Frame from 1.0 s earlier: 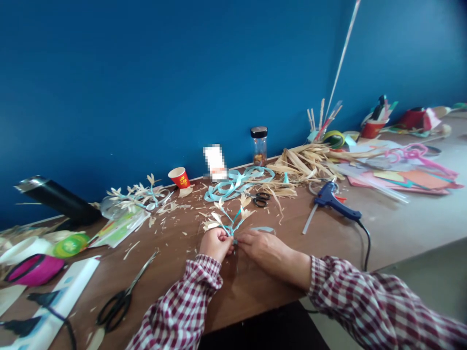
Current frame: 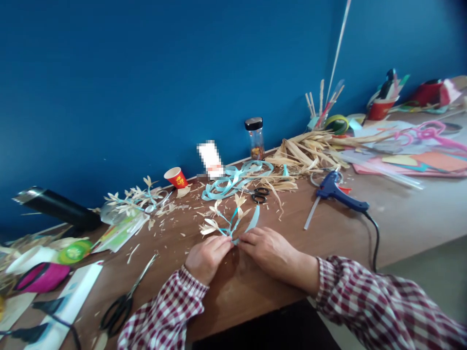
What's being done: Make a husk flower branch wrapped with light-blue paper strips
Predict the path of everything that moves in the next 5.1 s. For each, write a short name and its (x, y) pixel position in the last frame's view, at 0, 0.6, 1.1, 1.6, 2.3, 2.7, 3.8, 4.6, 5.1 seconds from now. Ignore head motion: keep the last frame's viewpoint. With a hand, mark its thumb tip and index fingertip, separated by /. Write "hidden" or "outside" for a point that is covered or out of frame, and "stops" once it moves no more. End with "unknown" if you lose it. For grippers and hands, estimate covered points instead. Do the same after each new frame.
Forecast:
light-blue paper strip: (252, 223) (253, 223) (255, 218) (246, 224) (244, 216) (239, 228) (240, 235) (246, 227) (247, 230)
left hand: (229, 248)/(235, 243) (228, 250)/(232, 245) (231, 258)/(235, 246) (237, 267)/(236, 247) (236, 270)/(233, 248) stops
right hand: (248, 253)/(239, 247) (249, 256)/(245, 252) (249, 246)/(238, 242) (250, 240)/(245, 238) (238, 238)/(241, 240) (248, 235)/(252, 239) (267, 231)/(252, 223) (247, 254)/(240, 247) (252, 255)/(242, 247)

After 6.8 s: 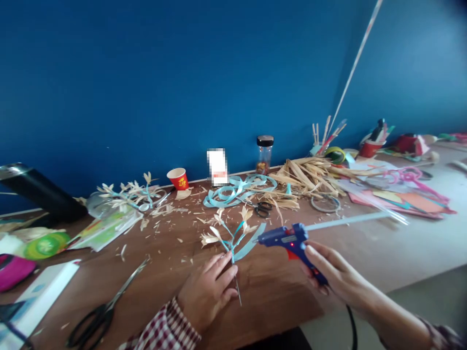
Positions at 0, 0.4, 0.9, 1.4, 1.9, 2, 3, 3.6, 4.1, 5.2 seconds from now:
blue hot glue gun: (291, 243) (267, 251) (262, 249) (259, 251) (257, 250) (257, 250) (255, 246) stops
right hand: (304, 247)/(301, 261) (275, 257)/(278, 271) (271, 255)/(274, 269) (269, 255)/(273, 266) (268, 254)/(273, 267) (268, 252)/(273, 265) (265, 248)/(269, 262) (266, 250)/(269, 263) (266, 251)/(269, 263) (265, 248)/(262, 257)

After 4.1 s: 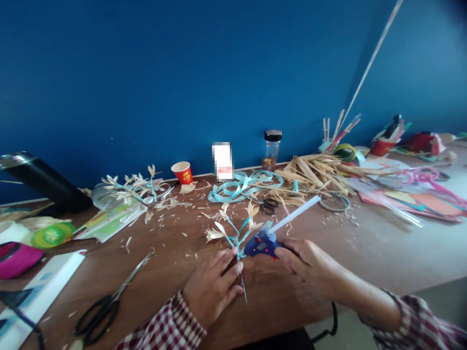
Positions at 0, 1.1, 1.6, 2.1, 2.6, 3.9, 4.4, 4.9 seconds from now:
right hand: (275, 249)/(277, 261) (274, 246)/(270, 255) (279, 246)/(278, 255) (279, 248)/(285, 267) (274, 251)/(283, 269) (273, 251)/(283, 271) (274, 252)/(283, 269) (273, 251)/(281, 267)

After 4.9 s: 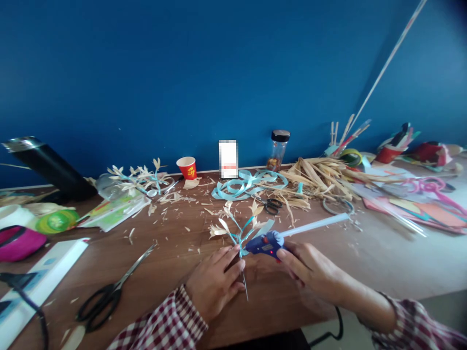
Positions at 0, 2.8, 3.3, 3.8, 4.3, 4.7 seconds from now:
light-blue paper strip: (262, 231) (262, 231) (262, 231) (266, 239) (263, 245) (263, 242)
blue hot glue gun: (270, 245) (273, 245) (274, 241) (315, 233) (344, 222) (349, 224)
right hand: (278, 250)/(285, 267) (284, 252)/(287, 268) (284, 248)/(288, 265) (333, 243)/(326, 228) (350, 231)/(353, 219) (250, 241)/(259, 248)

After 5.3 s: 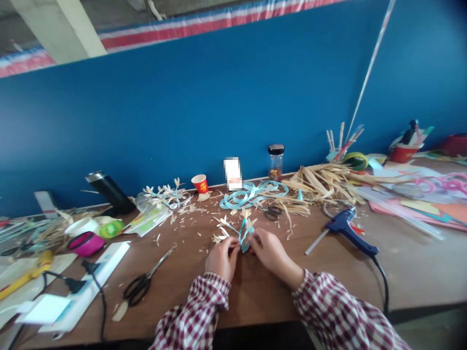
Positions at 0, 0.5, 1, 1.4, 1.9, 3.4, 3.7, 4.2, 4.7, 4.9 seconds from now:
husk flower branch with blue-wrapped stems: (238, 235) (236, 235) (236, 233) (240, 230) (244, 226) (238, 221) (241, 222) (252, 220) (253, 221) (251, 224)
light-blue paper strip: (246, 242) (245, 239) (246, 236) (248, 233) (247, 240) (235, 258) (228, 263) (262, 265) (265, 262) (258, 259)
left hand: (237, 247)/(240, 245) (239, 244)/(236, 252) (235, 236)/(234, 237) (239, 237)/(236, 232) (249, 248)/(245, 251) (241, 244)/(239, 241) (246, 243)/(246, 247) (257, 256)/(243, 233) (246, 246)/(252, 245) (242, 242)/(241, 246)
right hand: (251, 237)/(253, 245) (248, 241)/(251, 247) (251, 233)/(252, 242) (248, 234)/(251, 242) (251, 230)/(252, 237) (248, 252)/(243, 247) (244, 231)/(242, 233) (248, 226)/(250, 230) (249, 227)/(251, 232) (246, 232)/(247, 237)

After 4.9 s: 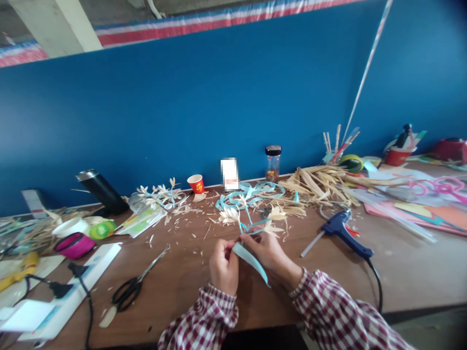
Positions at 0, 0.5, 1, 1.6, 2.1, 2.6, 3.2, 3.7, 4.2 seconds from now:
husk flower branch with blue-wrapped stems: (247, 226) (245, 229) (242, 236) (241, 249) (242, 232) (240, 230) (240, 230) (226, 231) (219, 235)
light-blue paper strip: (253, 262) (228, 233) (232, 243) (245, 272) (247, 258) (248, 257) (248, 257) (236, 248) hidden
left hand: (237, 244)/(235, 248) (239, 240)/(232, 248) (242, 253)/(237, 252) (250, 270)/(247, 276) (231, 256)/(228, 253) (245, 251)/(241, 261) (247, 252)/(242, 258) (234, 248)/(231, 250) (224, 251)/(222, 249)
right hand: (242, 234)/(242, 239) (241, 237)/(243, 245) (239, 247)/(235, 246) (242, 262)/(238, 270) (241, 246)/(246, 253) (238, 244)/(243, 252) (241, 245)/(241, 254) (241, 244)/(238, 245) unknown

